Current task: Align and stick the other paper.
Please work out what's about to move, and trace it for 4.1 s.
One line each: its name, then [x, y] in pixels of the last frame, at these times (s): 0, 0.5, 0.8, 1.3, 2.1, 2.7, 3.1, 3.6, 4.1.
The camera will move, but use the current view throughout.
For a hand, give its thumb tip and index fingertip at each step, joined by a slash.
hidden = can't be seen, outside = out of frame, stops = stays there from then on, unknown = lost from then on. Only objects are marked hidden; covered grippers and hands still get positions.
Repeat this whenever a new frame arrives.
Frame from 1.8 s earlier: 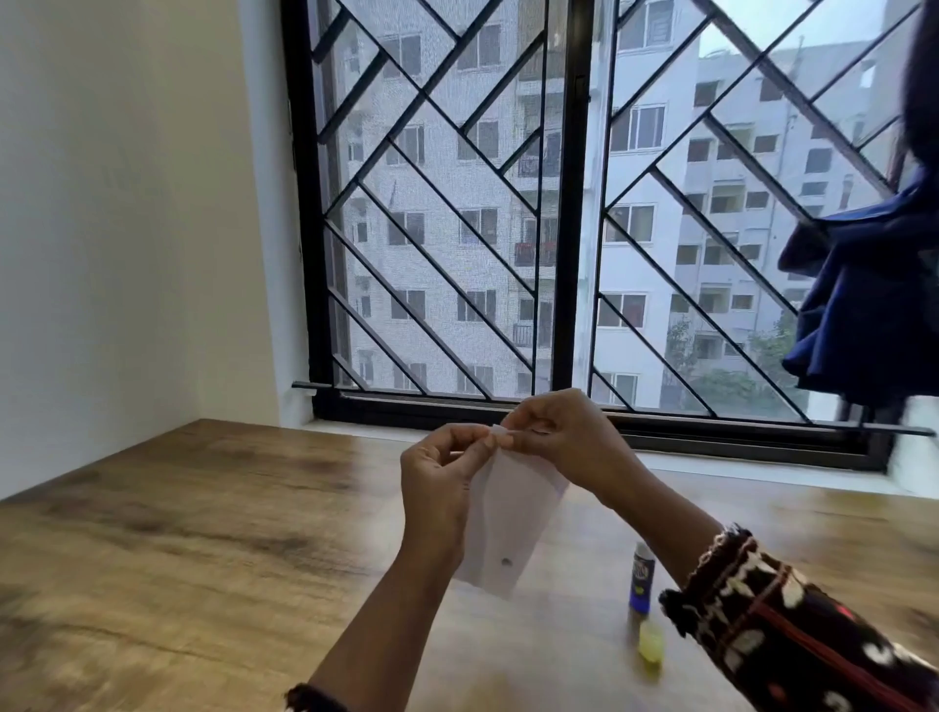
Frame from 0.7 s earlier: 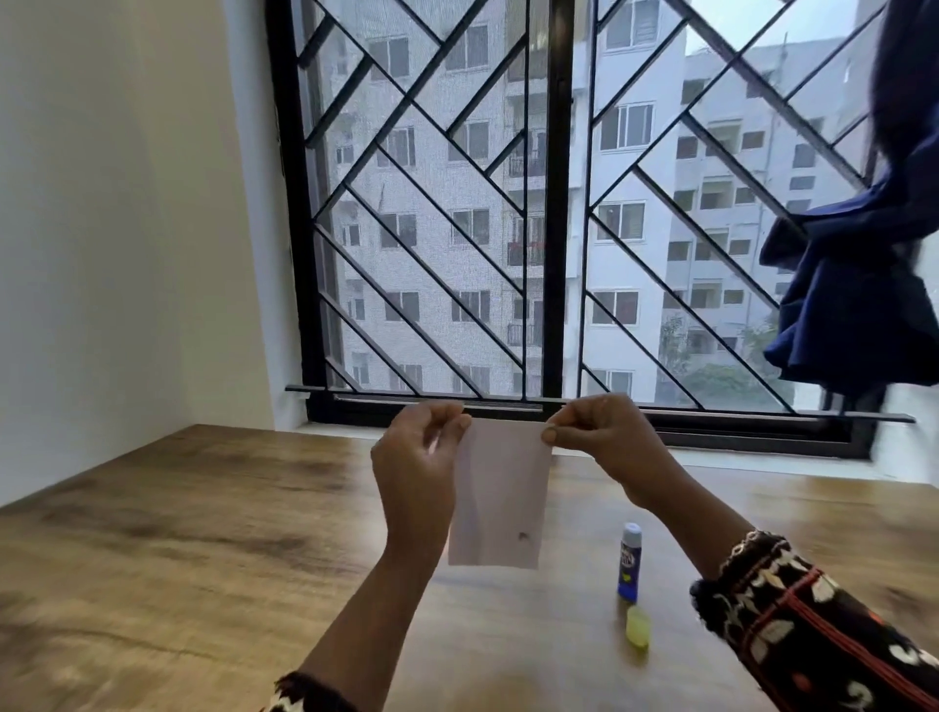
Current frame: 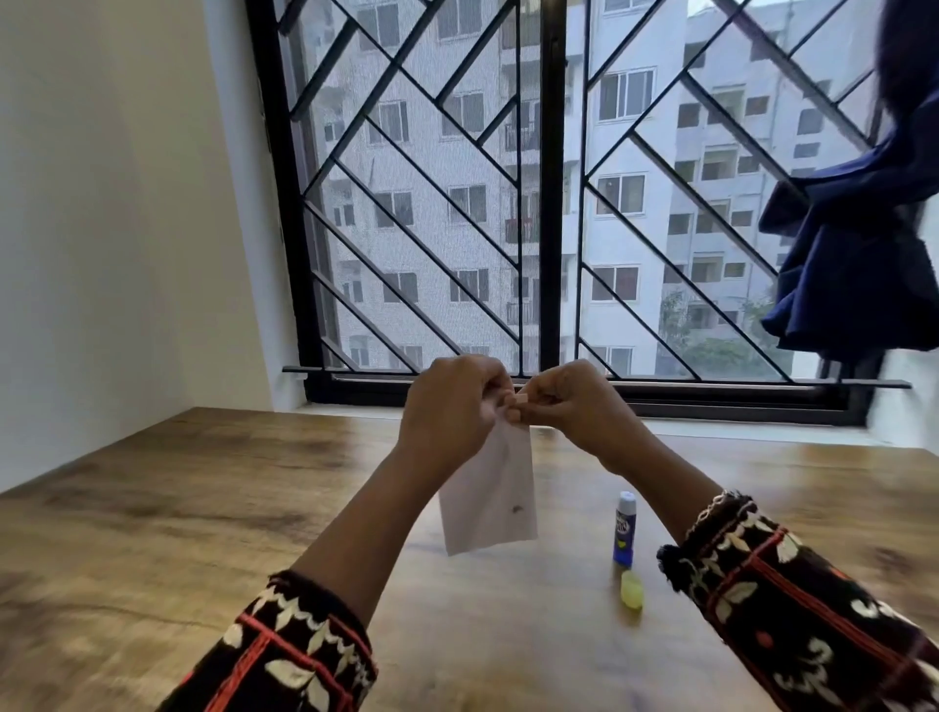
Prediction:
white glued paper sheets: [487, 476] [466, 427] [465, 438] [456, 479] [479, 483] [488, 505] [484, 450] [456, 440] [469, 485]
left hand: [504, 383]/[509, 388] [435, 352]/[440, 359] [419, 380]/[413, 372] [517, 416]/[522, 421] [469, 407]/[474, 410] [509, 421]/[512, 422] [475, 382]/[477, 393] [409, 381]/[412, 383] [407, 479]/[415, 473]
right hand: [504, 422]/[526, 432] [529, 466]/[534, 470] [539, 444]/[542, 447] [521, 438]/[523, 442] [533, 453]/[538, 461] [506, 446]/[513, 453] [525, 479]/[539, 486] [534, 477]/[530, 452] [530, 493]/[517, 492]

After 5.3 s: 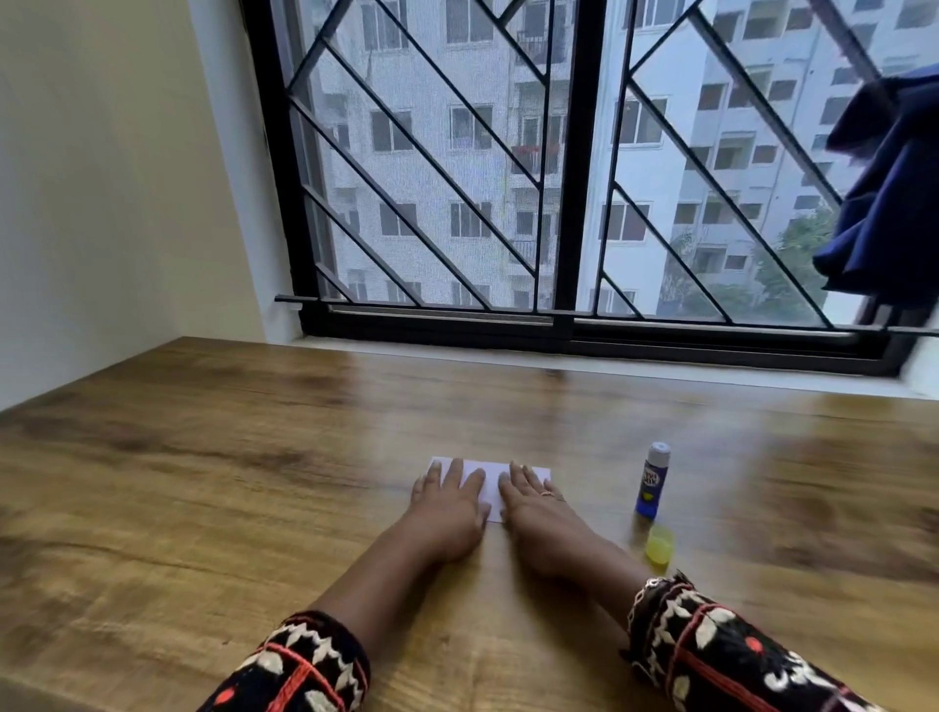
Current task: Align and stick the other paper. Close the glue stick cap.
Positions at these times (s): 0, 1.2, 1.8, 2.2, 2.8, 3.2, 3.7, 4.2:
blue glue stick: [651, 480] [722, 493] [785, 444] [739, 435] [726, 458] [724, 469] [721, 479] [746, 487]
left hand: [480, 495]/[476, 458] [692, 490]/[660, 461] [672, 436]/[682, 421] [661, 431]/[655, 415] [660, 444]/[652, 425] [656, 453]/[650, 437] [664, 466]/[645, 446] [673, 477]/[651, 457]
right hand: [511, 511]/[504, 461] [748, 501]/[713, 453] [652, 501]/[632, 451] [610, 476]/[609, 467] [600, 489]/[603, 467] [611, 499]/[599, 476] [610, 503]/[599, 480] [616, 503]/[598, 472]

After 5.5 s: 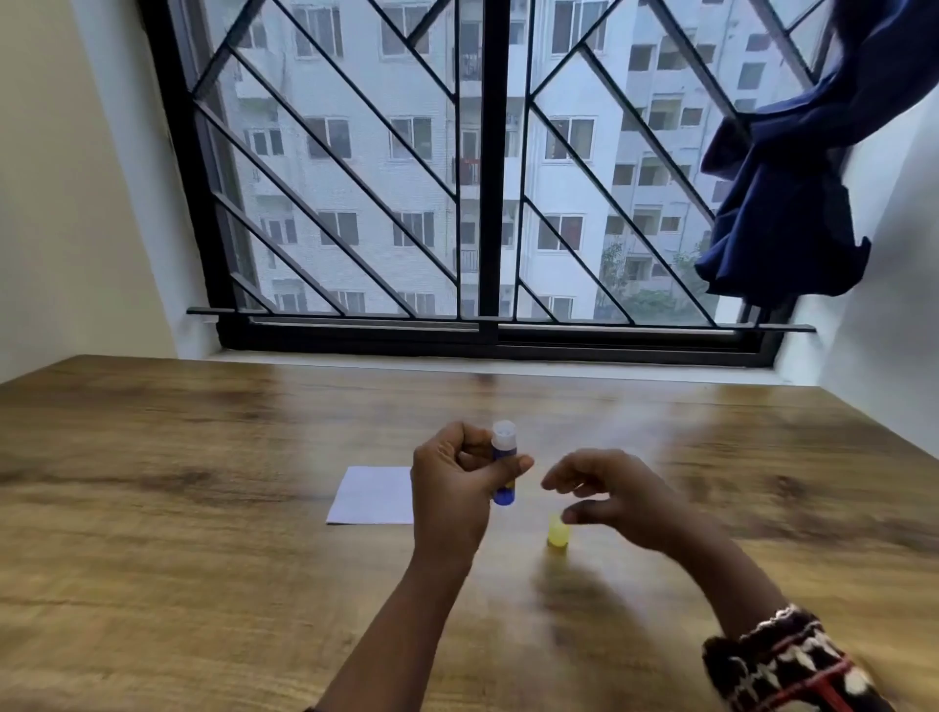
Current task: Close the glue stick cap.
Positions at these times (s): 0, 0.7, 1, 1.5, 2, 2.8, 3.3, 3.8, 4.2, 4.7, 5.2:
blue glue stick: [503, 464] [488, 481] [496, 480] [504, 474] [499, 472] [492, 493] [507, 493] [543, 459] [518, 459] [515, 442] [523, 452]
yellow glue stick cap: [559, 533] [559, 483] [532, 433] [520, 449] [514, 441] [509, 447] [519, 446] [554, 424] [525, 429] [522, 420] [529, 434]
left hand: [529, 461]/[509, 451] [513, 476]/[492, 466] [523, 477]/[505, 463] [540, 473]/[523, 458] [542, 474]/[522, 462] [536, 490]/[512, 476] [540, 481]/[515, 482] [461, 495]/[405, 413] [405, 466]/[385, 402] [432, 434]/[394, 419] [445, 411]/[411, 392]
right hand: [560, 519]/[541, 482] [554, 495]/[536, 475] [532, 446]/[517, 424] [514, 440]/[497, 438] [513, 449]/[498, 428] [486, 445]/[488, 432] [486, 457]/[521, 447] [526, 440]/[552, 431] [509, 445]/[529, 435] [505, 438]/[523, 429] [510, 451]/[530, 441]

